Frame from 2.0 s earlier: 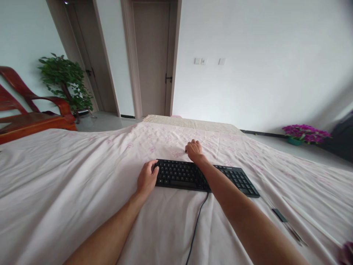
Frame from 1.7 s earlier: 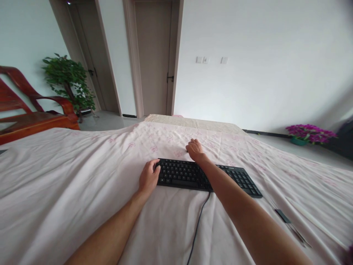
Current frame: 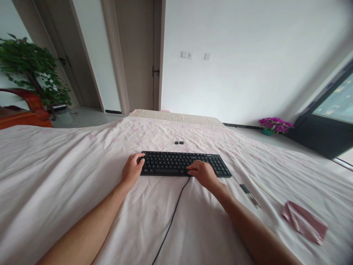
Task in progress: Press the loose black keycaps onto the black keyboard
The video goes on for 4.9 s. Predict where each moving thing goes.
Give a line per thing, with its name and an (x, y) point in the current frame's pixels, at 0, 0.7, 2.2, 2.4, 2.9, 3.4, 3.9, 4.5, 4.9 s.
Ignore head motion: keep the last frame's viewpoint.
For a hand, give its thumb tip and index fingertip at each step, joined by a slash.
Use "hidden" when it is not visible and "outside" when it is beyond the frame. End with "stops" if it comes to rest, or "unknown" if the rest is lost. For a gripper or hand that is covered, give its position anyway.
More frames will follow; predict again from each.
black keycap: (176, 143) (176, 143) (176, 143) (176, 143) (176, 143) (176, 143) (174, 141) (171, 158) (169, 168)
left hand: (142, 159)/(144, 154) (142, 159)/(145, 155) (143, 160)/(145, 155) (143, 160)/(145, 155) (143, 160)/(145, 155) (143, 159)/(145, 155) (143, 159)/(145, 155) (151, 161)/(153, 155) (164, 171)/(166, 164)
right hand: (190, 171)/(186, 169) (189, 170)/(185, 170) (190, 171)/(188, 176) (192, 175)/(187, 177) (201, 163)/(192, 159) (181, 142)/(179, 142) (177, 141)/(174, 144) (173, 163)/(171, 158) (169, 171)/(165, 167)

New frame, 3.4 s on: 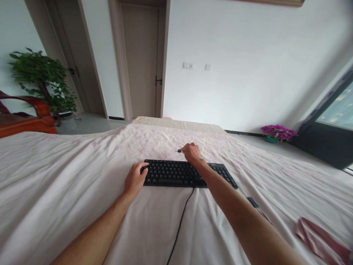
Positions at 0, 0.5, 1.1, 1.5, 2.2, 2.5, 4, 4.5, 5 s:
black keycap: (179, 151) (178, 151) (177, 171) (172, 181) (172, 183) (172, 183) (199, 184) stops
left hand: (146, 169)/(148, 164) (146, 168)/(149, 164) (155, 171)/(156, 165) (168, 182)/(170, 174) (167, 185)/(170, 177) (168, 185)/(170, 178) (150, 172)/(153, 165) unknown
right hand: (184, 151)/(182, 151) (180, 149)/(177, 152) (178, 174)/(175, 168) (173, 183)/(169, 177) (172, 185)/(170, 181) (173, 185)/(172, 181) (200, 182)/(195, 182) (201, 183)/(195, 186) (206, 186)/(195, 188)

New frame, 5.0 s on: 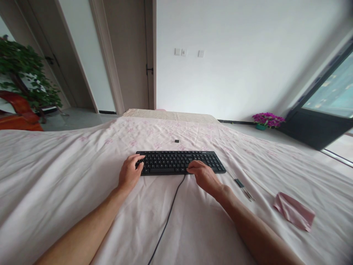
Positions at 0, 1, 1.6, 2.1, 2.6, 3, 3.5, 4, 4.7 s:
black keycap: (176, 141) (176, 141) (177, 145) (167, 149) (167, 149) (169, 143) (163, 178) (166, 182) (163, 182)
left hand: (141, 162)/(144, 156) (138, 161)/(140, 153) (139, 161)/(141, 154) (140, 161)/(142, 153) (139, 161)/(141, 154) (139, 160)/(141, 152) (164, 181)/(167, 175) (165, 179)/(165, 179) (161, 178)/(166, 175)
right hand: (196, 171)/(186, 174) (180, 141)/(177, 139) (180, 145)/(178, 145) (179, 142)/(178, 140) (171, 147)/(168, 145) (168, 146)/(165, 144) (165, 180)/(166, 178) (167, 180)/(165, 183) (166, 184)/(162, 182)

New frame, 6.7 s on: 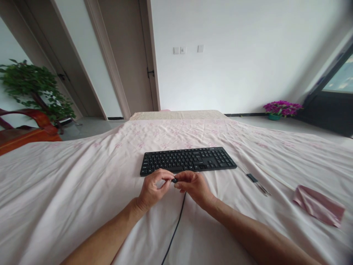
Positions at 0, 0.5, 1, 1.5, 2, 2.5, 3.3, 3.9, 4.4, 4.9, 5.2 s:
black keycap: (174, 180) (175, 178) (202, 160) (203, 165) (204, 166) hidden hidden hidden hidden hidden hidden
left hand: (170, 181)/(174, 179) (173, 180)/(172, 176) (153, 163)/(154, 158) (148, 163)/(147, 155) (148, 163)/(149, 156) (148, 163)/(149, 156) (149, 163)/(150, 157) (149, 163)/(151, 158) (147, 162)/(147, 156) (155, 164)/(151, 155) (159, 167)/(154, 156)
right hand: (174, 184)/(174, 179) (177, 181)/(174, 176) (203, 161)/(200, 159) (205, 166)/(201, 164) (205, 165)/(203, 168) (203, 166)/(205, 170) (203, 167)/(202, 167) (207, 169)/(203, 169) (214, 169)/(203, 168) (223, 165)/(224, 157) (218, 167)/(222, 159)

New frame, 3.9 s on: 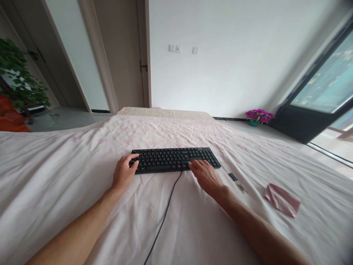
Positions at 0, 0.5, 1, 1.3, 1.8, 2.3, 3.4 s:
black wired keyboard: (174, 160) (174, 160) (174, 160) (174, 160) (174, 160) (177, 160) (180, 152)
left hand: (137, 161)/(139, 155) (134, 159)/(134, 153) (143, 162)/(140, 152) (147, 165)/(142, 154) (169, 165)/(165, 152) (143, 155)/(135, 149) (127, 167)/(125, 158)
right hand: (194, 168)/(191, 168) (200, 168)/(190, 166) (209, 165)/(210, 156) (205, 166)/(208, 158) (204, 166)/(210, 157) (210, 165)/(216, 157) (215, 165)/(219, 154)

